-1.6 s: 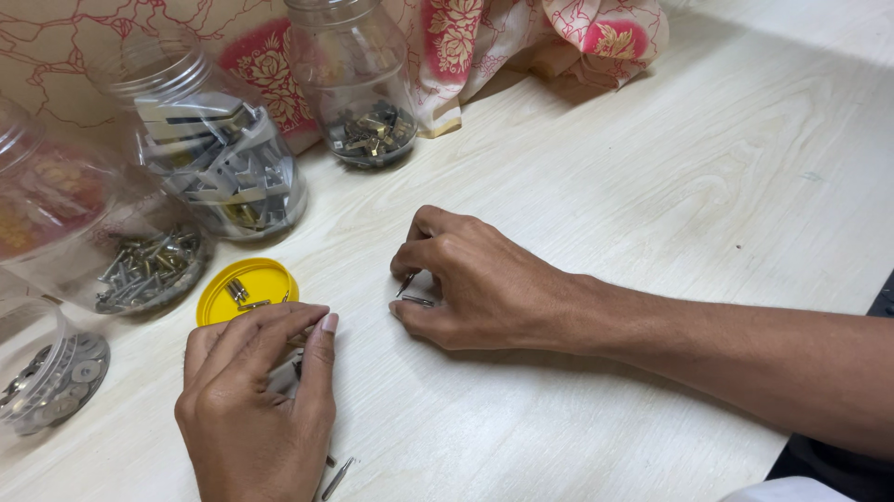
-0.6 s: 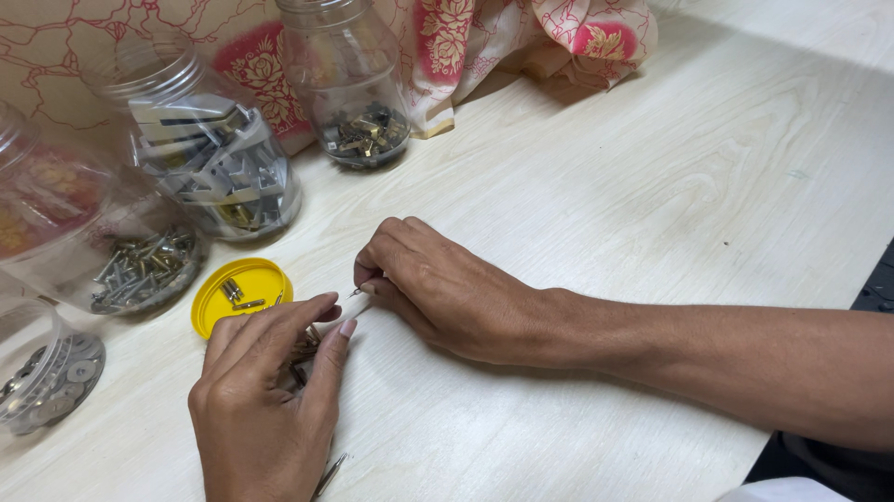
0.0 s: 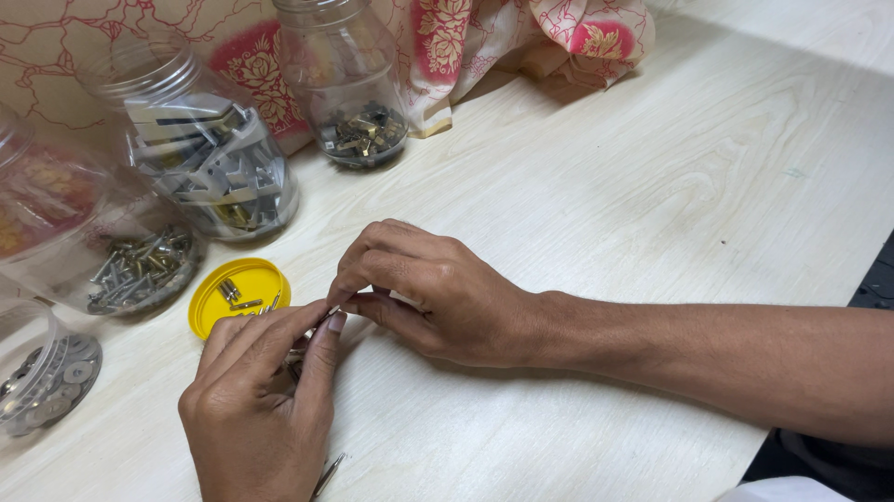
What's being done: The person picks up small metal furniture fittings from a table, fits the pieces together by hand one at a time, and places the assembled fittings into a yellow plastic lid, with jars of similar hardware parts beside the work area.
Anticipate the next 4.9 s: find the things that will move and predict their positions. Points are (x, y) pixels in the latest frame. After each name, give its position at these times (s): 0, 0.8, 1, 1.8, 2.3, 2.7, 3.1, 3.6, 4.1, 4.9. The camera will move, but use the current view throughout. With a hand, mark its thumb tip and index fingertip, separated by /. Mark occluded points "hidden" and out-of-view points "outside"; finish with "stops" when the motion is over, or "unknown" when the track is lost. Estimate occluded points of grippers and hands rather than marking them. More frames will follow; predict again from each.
small silver metal bit: (335, 310) (332, 305) (334, 306) (339, 304) (321, 304) (328, 310) (327, 303) (223, 291) (210, 319) hidden
small silver metal bit: (398, 288) (398, 288) (398, 288) (398, 288) (398, 288) (398, 288) (398, 288) hidden hidden (353, 295)
left hand: (330, 331)/(326, 305) (330, 332)/(326, 304) (333, 328)/(327, 307) (329, 321)/(321, 311) (317, 320)/(301, 311) (333, 326)/(311, 313) (320, 322)/(305, 305) (219, 313)/(207, 299) (203, 329)/(192, 317) (307, 357)/(283, 342)
right hand: (354, 313)/(340, 298) (348, 323)/(339, 301) (346, 322)/(339, 301) (344, 295)/(368, 309) (340, 313)/(338, 297) (346, 326)/(333, 303) (347, 315)/(338, 293) (346, 297)/(343, 272) (351, 296)/(349, 281) (358, 295)/(354, 283)

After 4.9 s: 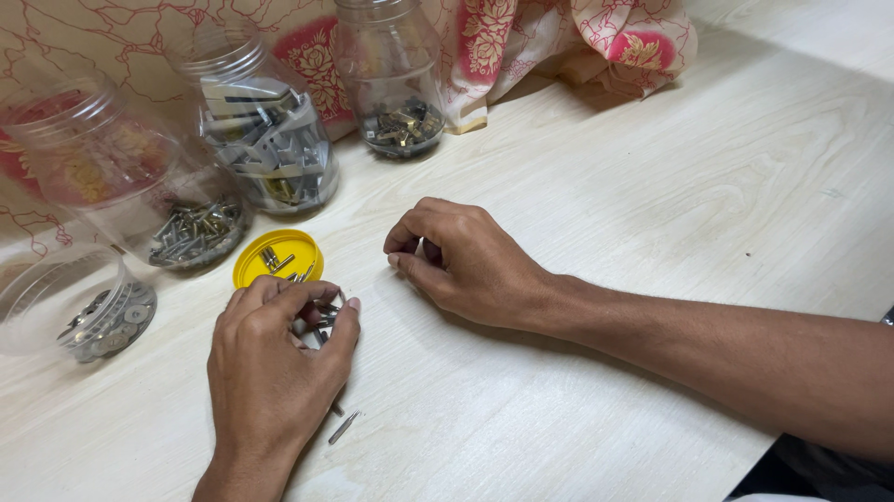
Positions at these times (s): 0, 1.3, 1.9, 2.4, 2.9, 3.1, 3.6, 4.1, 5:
small silver metal bit: (395, 264) (355, 275) (356, 282) (356, 274) (356, 267) (360, 269) (357, 269) (366, 268) (311, 262)
left hand: (348, 318)/(328, 304) (360, 291)/(344, 271) (357, 301)/(346, 282) (349, 297)/(344, 279) (349, 288)/(341, 263) (351, 291)/(345, 265) (346, 291)/(342, 268) (354, 289)/(350, 260) (310, 280)/(297, 262)
right hand: (399, 266)/(396, 256) (375, 297)/(363, 284) (376, 297)/(370, 283) (374, 282)/(368, 268) (372, 285)/(363, 268) (372, 286)/(364, 269) (373, 285)/(368, 269) (381, 281)/(373, 264) (383, 298)/(370, 277)

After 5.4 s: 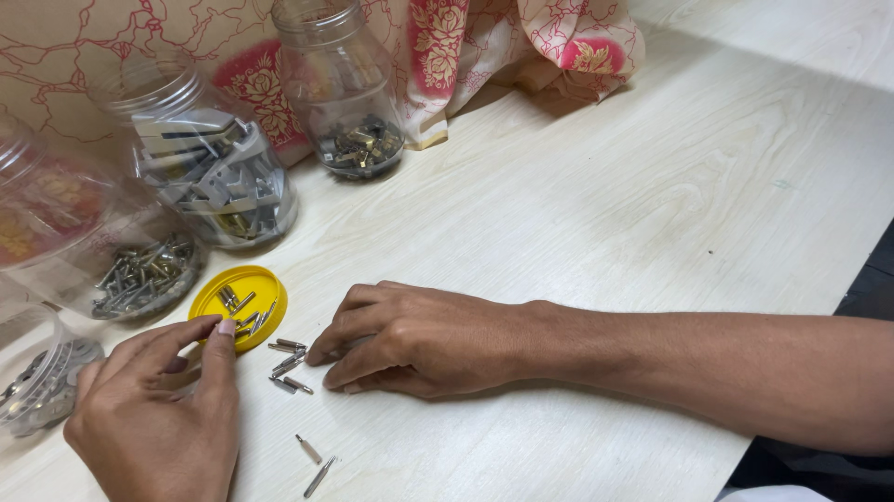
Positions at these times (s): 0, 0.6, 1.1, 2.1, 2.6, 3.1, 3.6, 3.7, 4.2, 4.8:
small silver metal bit: (291, 344) (295, 340) (331, 341) hidden hidden (367, 319) (361, 305) (360, 302) (353, 287) (338, 334)
left hand: (217, 341)/(202, 325) (231, 337)/(215, 311) (333, 380)/(323, 348) (336, 385)/(296, 351) (307, 384)/(299, 366) (313, 372)/(301, 364) (305, 369)/(295, 360) (305, 361)/(292, 355) (315, 366)/(309, 331) (325, 344)/(315, 332)
right hand: (351, 406)/(324, 393) (348, 396)/(311, 379) (349, 365)/(332, 356) (360, 340)/(351, 270) (383, 322)/(381, 319) (377, 327)/(362, 323) (377, 320)/(387, 309) (372, 317)/(390, 308) (360, 303)/(357, 285) (352, 347)/(340, 328)

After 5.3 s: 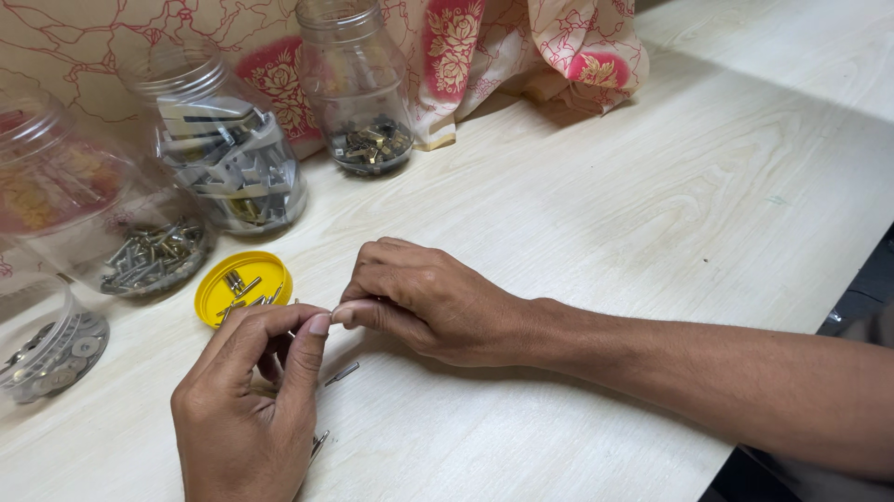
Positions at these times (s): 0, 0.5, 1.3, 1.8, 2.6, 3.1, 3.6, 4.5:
small silver metal bit: (332, 318) (330, 314) (238, 302) hidden hidden hidden hidden hidden
small silver metal bit: hidden hidden (335, 328) (339, 331) (330, 299) (183, 280) (218, 297) hidden
small silver metal bit: (342, 374) (342, 374) (342, 374) (342, 374) (342, 374) (340, 381) (345, 387) (313, 306)
left hand: (323, 324)/(318, 316) (334, 333)/(328, 320) (234, 324)/(218, 310) (266, 327)/(259, 308) (325, 319)/(324, 297) (176, 306)/(170, 307) (212, 319)/(200, 316) (279, 342)/(279, 324)
right hand: (342, 326)/(351, 320) (340, 320)/(345, 308) (354, 328)/(353, 320) (349, 337)/(355, 325) (351, 304)/(346, 289) (333, 422)/(313, 394) (333, 408)/(341, 389) (319, 327)/(311, 311)

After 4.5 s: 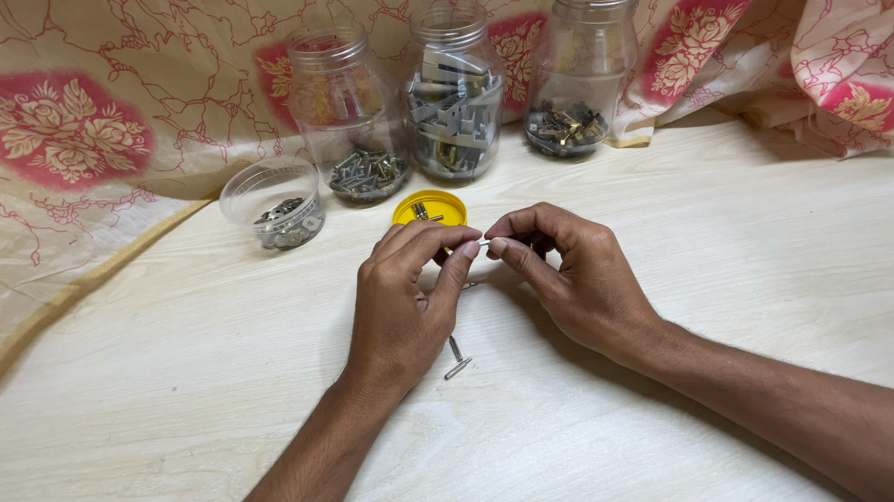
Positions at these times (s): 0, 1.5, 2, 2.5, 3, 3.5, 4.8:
small silver metal bit: (483, 244) (492, 247) (495, 254) (494, 239) (415, 215) hidden hidden
small silver metal bit: (471, 284) (471, 284) (471, 284) (471, 284) (471, 284) (467, 294) (485, 245)
left hand: (474, 255)/(476, 242) (497, 252)/(485, 239) (513, 266)/(494, 246) (492, 254)/(490, 239) (409, 218)/(408, 205) (400, 232)/(397, 221) (500, 257)/(488, 237)
right hand: (499, 257)/(494, 242) (502, 264)/(490, 245) (507, 273)/(497, 250) (512, 254)/(505, 236) (497, 282)/(490, 265) (475, 296)/(484, 281) (502, 265)/(489, 235)

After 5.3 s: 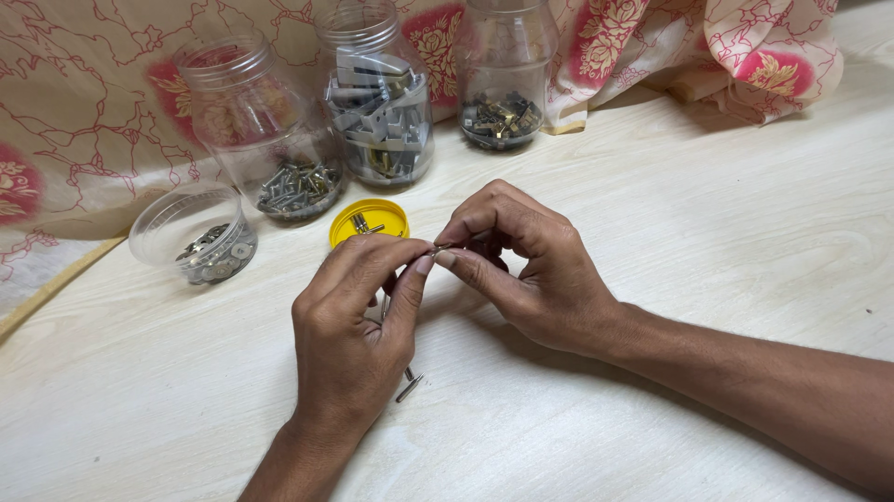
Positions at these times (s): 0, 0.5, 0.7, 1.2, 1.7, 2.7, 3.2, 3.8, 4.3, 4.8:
small silver metal bit: (436, 251) (437, 254) (435, 254) (430, 253) (455, 265) (421, 255) (430, 262) (325, 224) (386, 255) hidden
left hand: (431, 270)/(429, 249) (436, 275)/(436, 251) (436, 279)/(437, 256) (421, 260)/(418, 251) (459, 283)/(449, 260) (425, 267)/(418, 257) (442, 273)/(433, 256) (310, 225)/(311, 223) (380, 253)/(369, 234) (418, 261)/(400, 231)
right hand: (446, 265)/(447, 250) (446, 270)/(451, 258) (445, 271)/(441, 254) (444, 270)/(436, 255) (445, 285)/(430, 263) (447, 281)/(430, 262) (448, 275)/(448, 267) (464, 236)/(458, 223) (428, 280)/(412, 251) (431, 272)/(424, 264)

